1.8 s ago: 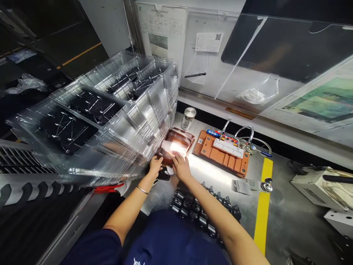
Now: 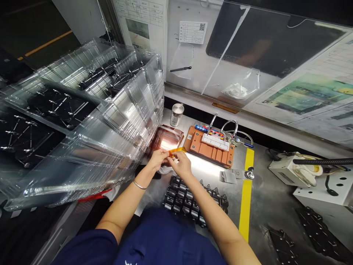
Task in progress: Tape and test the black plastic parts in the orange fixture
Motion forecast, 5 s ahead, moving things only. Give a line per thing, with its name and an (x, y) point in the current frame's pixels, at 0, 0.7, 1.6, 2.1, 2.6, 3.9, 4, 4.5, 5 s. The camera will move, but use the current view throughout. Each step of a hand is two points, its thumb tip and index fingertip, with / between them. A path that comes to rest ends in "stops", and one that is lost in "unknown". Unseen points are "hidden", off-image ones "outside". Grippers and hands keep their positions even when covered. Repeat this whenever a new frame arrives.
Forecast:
amber tape strip: (177, 150) (239, 169) (240, 171) (233, 173) (217, 145) stops
black plastic part: hidden hidden hidden hidden (229, 210) (229, 210) (229, 210) (229, 210) (236, 181)
blue valve lever: (249, 146) (249, 146) (256, 145) (253, 146) stops
left hand: (173, 152)/(167, 154) (152, 148)/(153, 147) (250, 152)/(252, 154) (250, 158)/(247, 160) (204, 143)/(202, 144) (201, 141)/(201, 142) (201, 141)/(201, 141) (200, 141)/(200, 142) (199, 148)/(199, 147)
right hand: (169, 158)/(171, 155) (244, 175)/(242, 175) (246, 187)/(240, 187) (241, 174)/(235, 174) (229, 153)/(229, 154) (227, 150)/(230, 154) (226, 150)/(230, 154) (230, 197)/(232, 194) (233, 192)/(235, 186)

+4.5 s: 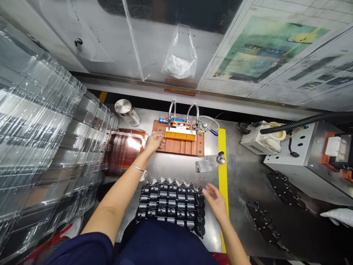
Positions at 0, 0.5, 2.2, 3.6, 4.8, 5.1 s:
black plastic part: (200, 211) (202, 176) (180, 151) hidden hidden outside
left hand: (163, 137)/(163, 138) (160, 147)/(161, 145) (169, 152)/(164, 145) unknown
right hand: (203, 190)/(206, 184) (203, 185)/(206, 176) (191, 156)/(196, 146) (156, 199)/(154, 188) unknown

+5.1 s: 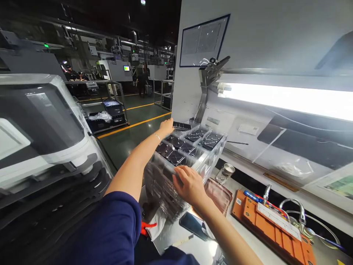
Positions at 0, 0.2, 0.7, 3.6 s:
left hand: (174, 128)/(172, 123) (180, 131)/(179, 126) (178, 166)/(174, 171) unknown

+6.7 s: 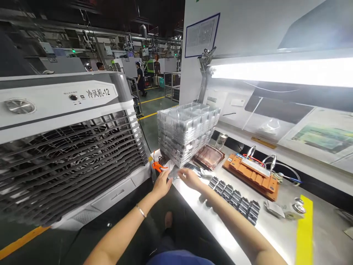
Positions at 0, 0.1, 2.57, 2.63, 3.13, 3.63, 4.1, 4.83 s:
empty clear plastic tray: hidden hidden (170, 76) (172, 102) (184, 112) (185, 113) (189, 113) (189, 113)
left hand: (170, 178)/(171, 171) (177, 160)/(177, 153) (182, 135)/(177, 124) (177, 133)/(172, 123) (180, 116)/(182, 118) (194, 132)/(192, 126) (208, 160)/(210, 159) (206, 154)/(208, 155)
right hand: (179, 174)/(177, 177) (182, 150)/(180, 151) (181, 97)/(181, 97) (180, 103)/(181, 103) (188, 122)/(189, 117) unknown

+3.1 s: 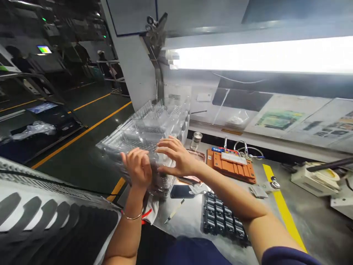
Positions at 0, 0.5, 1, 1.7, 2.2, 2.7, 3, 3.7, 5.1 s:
empty clear plastic tray: (146, 131) (148, 133) (155, 131) stops
amber tape strip: hidden hidden hidden (197, 165) (198, 165) (200, 165) (204, 161) (206, 164) (281, 192)
left hand: (144, 156)/(149, 153) (177, 172)/(172, 166) (195, 177)/(196, 172) (190, 169)/(191, 168) (193, 174)/(195, 173) (196, 169)/(193, 170) (203, 172)/(204, 172) (208, 170)/(208, 172) (255, 165)/(257, 166)

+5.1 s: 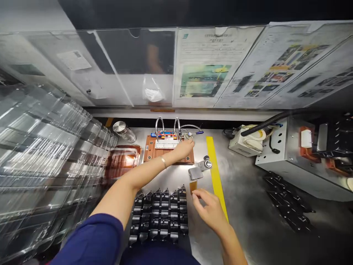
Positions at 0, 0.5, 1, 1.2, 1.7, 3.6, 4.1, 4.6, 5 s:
amber tape strip: (193, 187) (180, 178) (172, 152) (170, 151) (186, 146) (170, 147) stops
blue valve lever: (199, 132) (203, 138) (197, 139) stops
left hand: (186, 147)/(190, 146) (199, 141)/(203, 141) (160, 154)/(159, 157) (157, 150)/(156, 152) (164, 150)/(163, 149) (159, 146)/(154, 151) stops
right hand: (194, 195)/(190, 197) (185, 187)/(182, 191) (184, 151)/(185, 153) (181, 151)/(183, 153) (178, 151)/(179, 154) (181, 152)/(182, 154) (182, 150)/(182, 151) stops

